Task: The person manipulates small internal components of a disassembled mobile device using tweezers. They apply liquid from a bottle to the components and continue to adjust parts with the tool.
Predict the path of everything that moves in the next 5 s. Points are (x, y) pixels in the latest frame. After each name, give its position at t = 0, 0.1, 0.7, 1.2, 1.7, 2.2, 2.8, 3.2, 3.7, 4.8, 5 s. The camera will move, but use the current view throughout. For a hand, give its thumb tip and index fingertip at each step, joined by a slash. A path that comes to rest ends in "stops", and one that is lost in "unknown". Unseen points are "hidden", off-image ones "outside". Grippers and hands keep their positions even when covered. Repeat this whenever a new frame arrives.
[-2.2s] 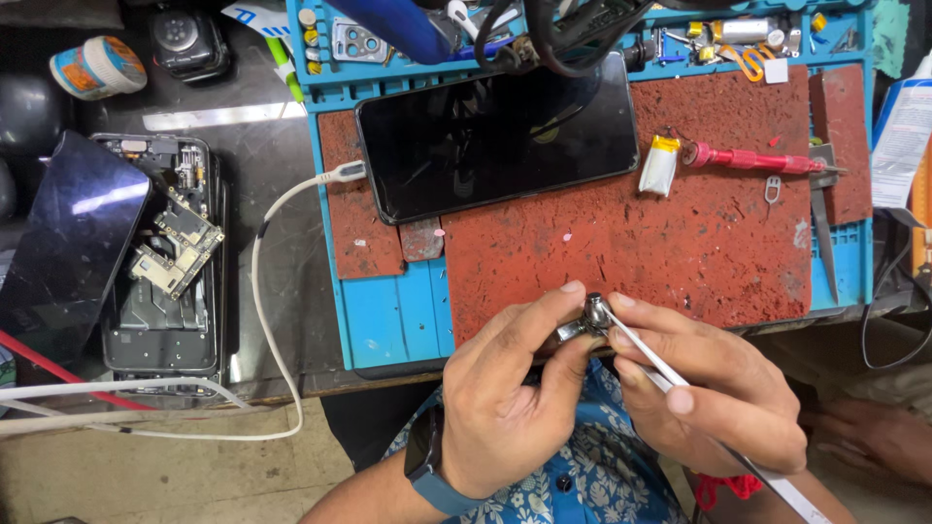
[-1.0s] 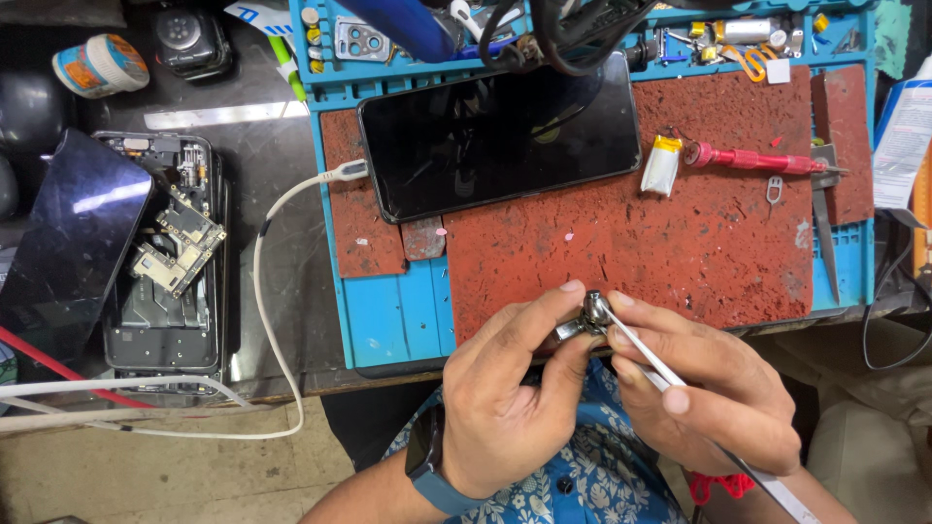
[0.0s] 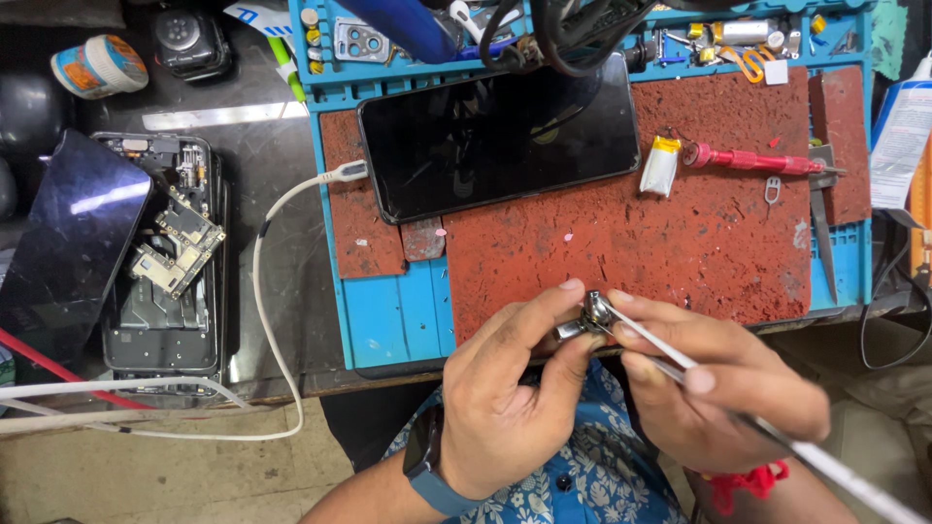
long steel tweezers: (750, 415) (767, 401) (738, 420) (765, 409) (714, 423) (705, 421) (693, 420) (762, 408) (717, 416) (723, 420) (705, 427)
right hand: (628, 360)/(695, 354) (648, 352)/(730, 346) (630, 363)/(698, 369) (639, 350)/(717, 347) (619, 364)/(682, 362) (613, 380)/(674, 370) (618, 381)/(658, 371) (637, 348)/(709, 344) (624, 362)/(699, 368) (629, 366)/(688, 365) (624, 363)/(690, 372)

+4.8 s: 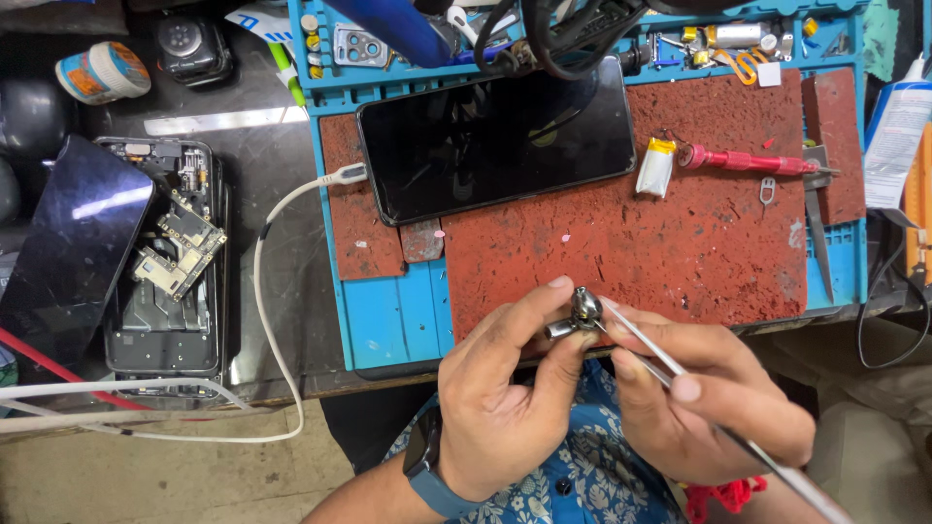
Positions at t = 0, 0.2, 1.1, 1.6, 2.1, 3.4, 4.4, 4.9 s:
small opened black earbud: (581, 311) (579, 310) (579, 309) (579, 309) (583, 318) (596, 342) (614, 351) (606, 344)
long steel tweezers: (717, 418) (699, 424) (699, 420) (694, 423) (775, 401) (669, 340) (697, 353) (684, 336)
left hand: (585, 336)/(565, 279) (584, 334)/(564, 277) (577, 330)/(561, 275) (580, 332)/(562, 277) (578, 346)/(554, 268) (579, 359)/(595, 298) (594, 371)/(603, 343) (595, 369)/(596, 341)
right hand: (625, 365)/(681, 363) (619, 362)/(683, 370) (612, 355)/(683, 368) (613, 359)/(673, 372) (672, 357)/(755, 348) (614, 361)/(609, 322) (621, 365)/(622, 329) (614, 361)/(615, 320)

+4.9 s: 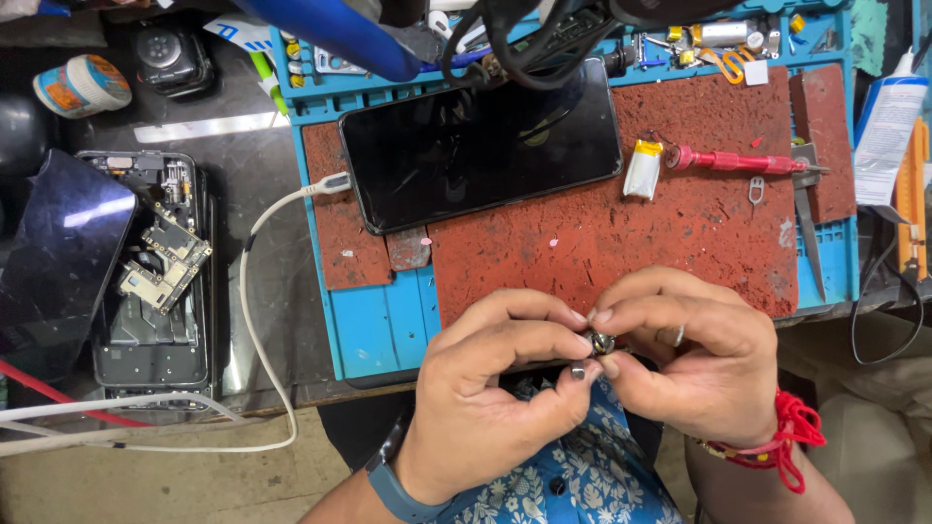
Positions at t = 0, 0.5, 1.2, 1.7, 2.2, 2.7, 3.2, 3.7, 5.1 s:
small opened black earbud: (597, 346) (586, 314) (597, 297) (600, 301) (597, 304) (593, 303) (587, 308) (591, 318) (591, 318)
long steel tweezers: (679, 336) (685, 245) (688, 218) stops
clear spray bottle with yellow label: hidden hidden outside outside outside (824, 480) (706, 455) (683, 426) (874, 413)
left hand: (586, 372)/(586, 345) (579, 346)/(570, 313) (593, 330)/(583, 304) (593, 333)/(586, 305) (590, 338)/(583, 309) (582, 335)/(575, 310) (585, 340)/(574, 313) (587, 353)/(577, 324) (579, 351)/(575, 325)
right hand: (607, 363)/(607, 322) (700, 271)/(706, 231) (896, 336)/(886, 320) (865, 337)/(850, 323) (794, 373)/(832, 363) (877, 500)/outside (700, 459)/(753, 301) (609, 405)/(705, 340) (886, 380)/outside

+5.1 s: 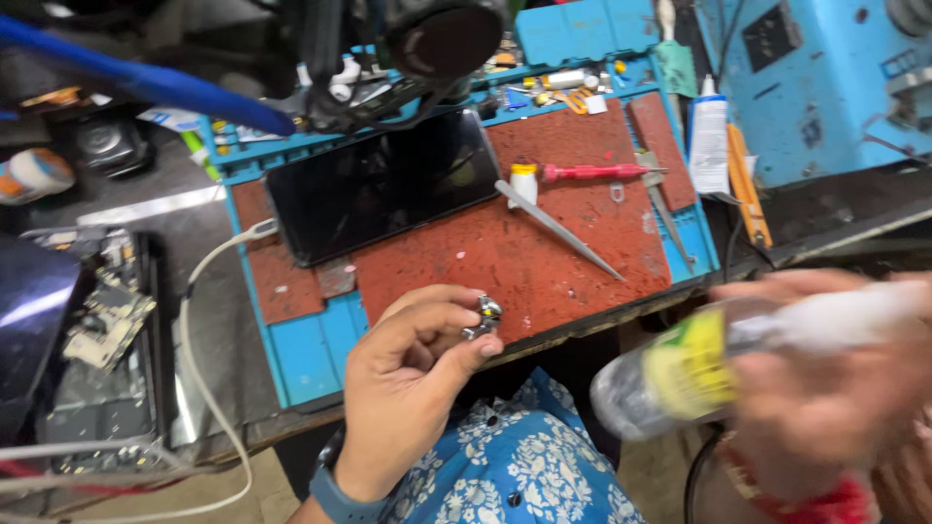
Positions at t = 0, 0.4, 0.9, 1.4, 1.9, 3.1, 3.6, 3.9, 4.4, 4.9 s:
small opened black earbud: (485, 314) (499, 301) (494, 308) (488, 310) (485, 304) (475, 307) stops
long steel tweezers: (559, 230) (559, 230) (559, 230) (596, 222) (637, 331) (574, 377) (571, 379) (566, 384) (573, 379) (575, 382)
clear spray bottle with yellow label: (728, 354) outside (868, 200) (868, 200) hidden hidden hidden hidden hidden hidden
left hand: (481, 344)/(472, 321) (499, 331)/(491, 307) (489, 334)/(481, 304) (480, 336)/(471, 305) (482, 329)/(469, 301) (483, 334)/(459, 314) stops
right hand: (737, 327)/(801, 290) (847, 259)/(889, 220) (716, 243)/(743, 198) (610, 252)/(611, 211) (556, 327)/(607, 298) (514, 348)/(547, 345) (511, 355)/(531, 350) (508, 363)/(522, 358) (517, 352)/(545, 349) (515, 353)/(542, 350)

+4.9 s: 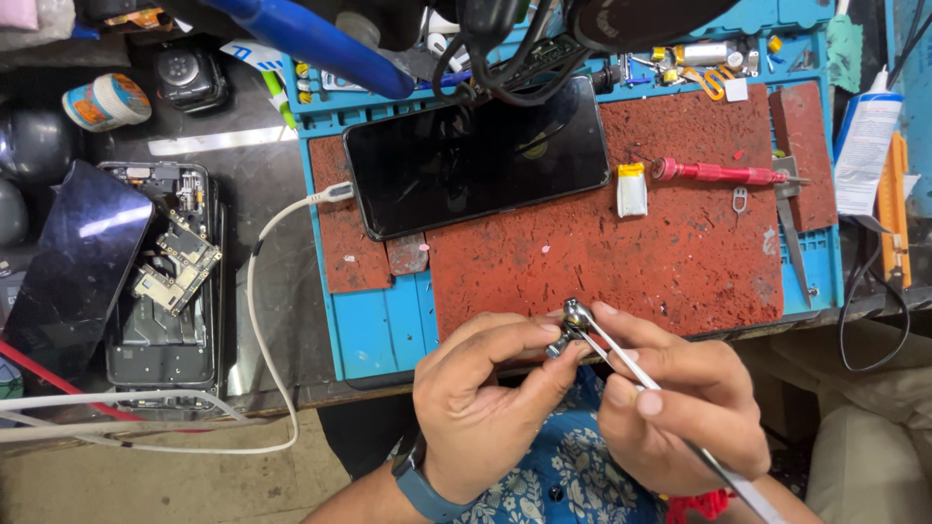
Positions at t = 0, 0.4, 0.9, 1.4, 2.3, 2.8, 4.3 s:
small opened black earbud: (572, 320) (579, 326) (578, 323) (581, 323) (593, 345) (590, 346) (585, 330)
long steel tweezers: (680, 425) (724, 428) (688, 425) (778, 401) (691, 379) (696, 377) (684, 372)
left hand: (577, 352)/(554, 326) (579, 348)/(561, 332) (575, 348)/(562, 331) (576, 350)/(571, 334) (575, 366)/(577, 327) (571, 367)/(570, 313) (583, 362)/(585, 328)
right hand: (614, 378)/(652, 385) (648, 377)/(702, 375) (620, 379)/(658, 372) (698, 353)/(736, 337) (610, 354)/(604, 320) (607, 358)/(599, 324) (594, 356)/(592, 317)

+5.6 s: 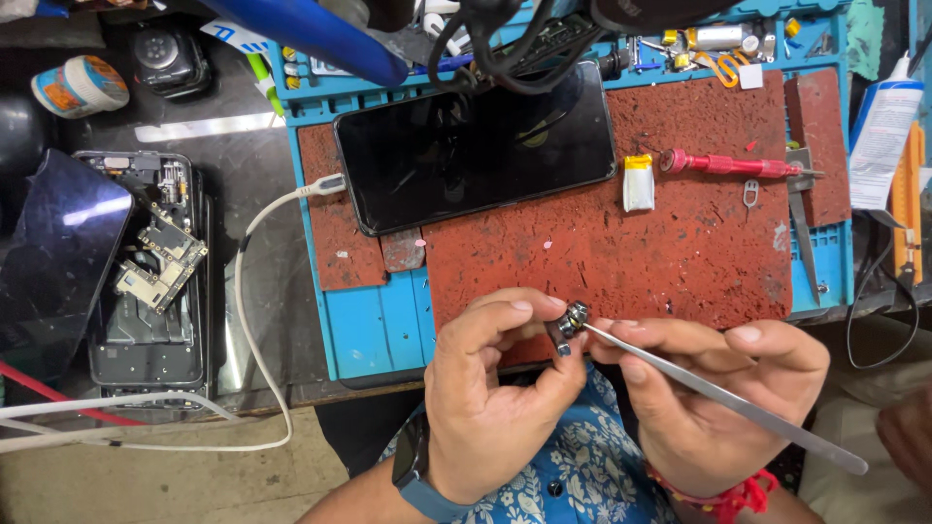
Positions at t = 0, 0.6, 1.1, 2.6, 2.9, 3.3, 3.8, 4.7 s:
long steel tweezers: (724, 396) (746, 412) (688, 428) (754, 433) (760, 406) (772, 398) (739, 438) (749, 435)
left hand: (579, 347)/(519, 306) (579, 340)/(517, 303) (574, 341)/(521, 306) (572, 352)/(557, 334) (571, 350)/(556, 334) (561, 354)/(546, 333) (563, 357)/(551, 334) (576, 355)/(562, 332)
right hand: (632, 359)/(735, 331) (618, 349)/(732, 345) (594, 361)/(681, 374) (646, 373)/(667, 345) (645, 354)/(654, 340) (670, 363)/(713, 346) (624, 366)/(656, 356) (623, 359)/(653, 343)

